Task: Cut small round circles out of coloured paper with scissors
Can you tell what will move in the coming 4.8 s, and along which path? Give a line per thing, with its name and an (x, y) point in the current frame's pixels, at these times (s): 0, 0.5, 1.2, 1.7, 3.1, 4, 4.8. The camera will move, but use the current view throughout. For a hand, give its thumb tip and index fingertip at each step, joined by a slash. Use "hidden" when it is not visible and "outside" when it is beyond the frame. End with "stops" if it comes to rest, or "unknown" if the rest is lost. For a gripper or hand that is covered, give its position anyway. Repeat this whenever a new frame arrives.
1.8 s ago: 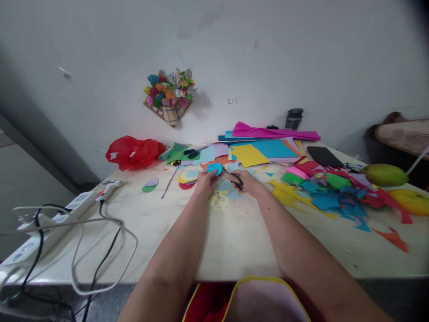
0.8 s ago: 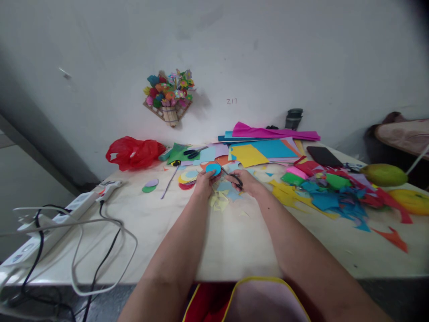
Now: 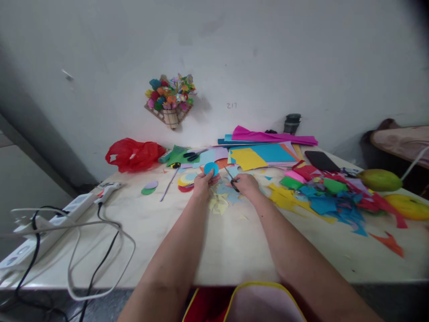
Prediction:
bright blue paper circle: (211, 169) (214, 170) (219, 173) (221, 174) (229, 171) (232, 167) (248, 168)
left hand: (216, 168)/(214, 172) (216, 166)/(216, 172) (218, 168)/(217, 176) (220, 168)/(219, 177) (200, 169)/(202, 171) (198, 173)/(198, 172) (232, 188)/(231, 181)
right hand: (227, 184)/(232, 184) (228, 186)/(231, 184) (229, 177)/(227, 180) (226, 178)/(226, 175) (228, 173)/(229, 173) (237, 173)/(234, 166) (243, 179)/(248, 166)

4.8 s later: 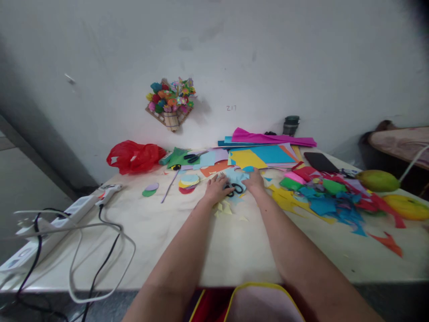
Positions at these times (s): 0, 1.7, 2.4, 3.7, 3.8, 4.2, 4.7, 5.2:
bright blue paper circle: (248, 169) (244, 161) (232, 179) (229, 176) (229, 176) (229, 177) stops
pale blue paper sheet: (234, 177) (226, 174) (218, 167) (221, 168) stops
left hand: (233, 189)/(231, 182) (225, 176)/(218, 181) (222, 173)/(213, 179) (225, 177)/(217, 182) (224, 177)/(215, 182) (223, 173)/(214, 183) stops
right hand: (243, 181)/(248, 168) (239, 167)/(245, 159) (239, 168)/(242, 168) (229, 173)/(235, 174) (229, 174)/(235, 174) (228, 173)/(235, 175) (227, 176)/(233, 176) (226, 175)/(232, 177)

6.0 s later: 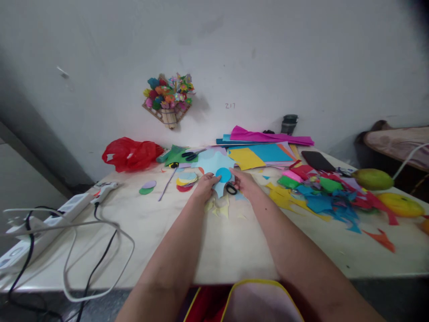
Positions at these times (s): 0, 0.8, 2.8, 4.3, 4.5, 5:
pale blue paper sheet: (217, 166) (225, 165) stops

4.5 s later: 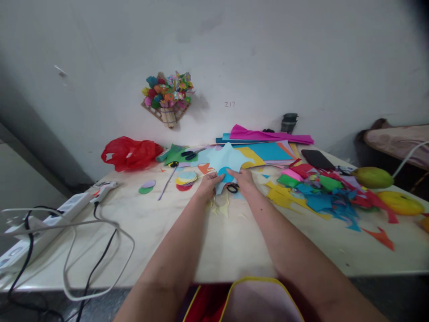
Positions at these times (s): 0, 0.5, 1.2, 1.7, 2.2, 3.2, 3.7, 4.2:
black-handled scissors: (232, 187) (232, 187) (229, 182) (230, 179) (238, 180) (230, 185) stops
bright blue paper circle: (225, 174) (223, 174) (208, 167) (206, 166) (207, 166) (209, 168) stops
pale blue paper sheet: (225, 160) (223, 161) (203, 159) (201, 158) (202, 158) (205, 159) stops
left hand: (228, 175)/(224, 178) (228, 173)/(223, 176) (211, 165)/(204, 170) (209, 165)/(204, 168) (208, 166)/(203, 169) unknown
right hand: (225, 168)/(229, 171) (225, 168)/(230, 175) (235, 186)/(233, 181) (236, 184)/(232, 181) (235, 187)/(236, 185) (227, 193)/(229, 191) stops

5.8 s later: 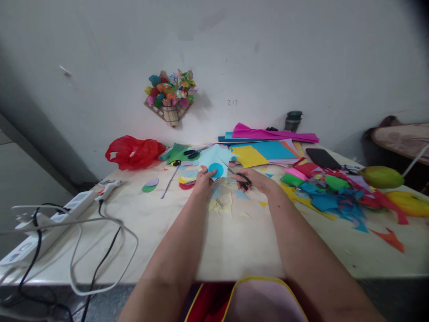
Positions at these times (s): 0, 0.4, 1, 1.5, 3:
black-handled scissors: (238, 177) (238, 177) (230, 178) (228, 178) (223, 181)
pale blue paper sheet: (214, 158) (212, 158) (202, 158) stops
left hand: (219, 169)/(206, 172) (218, 167)/(206, 172) (210, 165)/(202, 172) (212, 167)/(205, 171) (212, 163)/(207, 171)
right hand: (228, 177)/(238, 182) (228, 177)/(238, 182) (220, 179)/(227, 184) (216, 177)/(224, 183) (213, 174)/(220, 183)

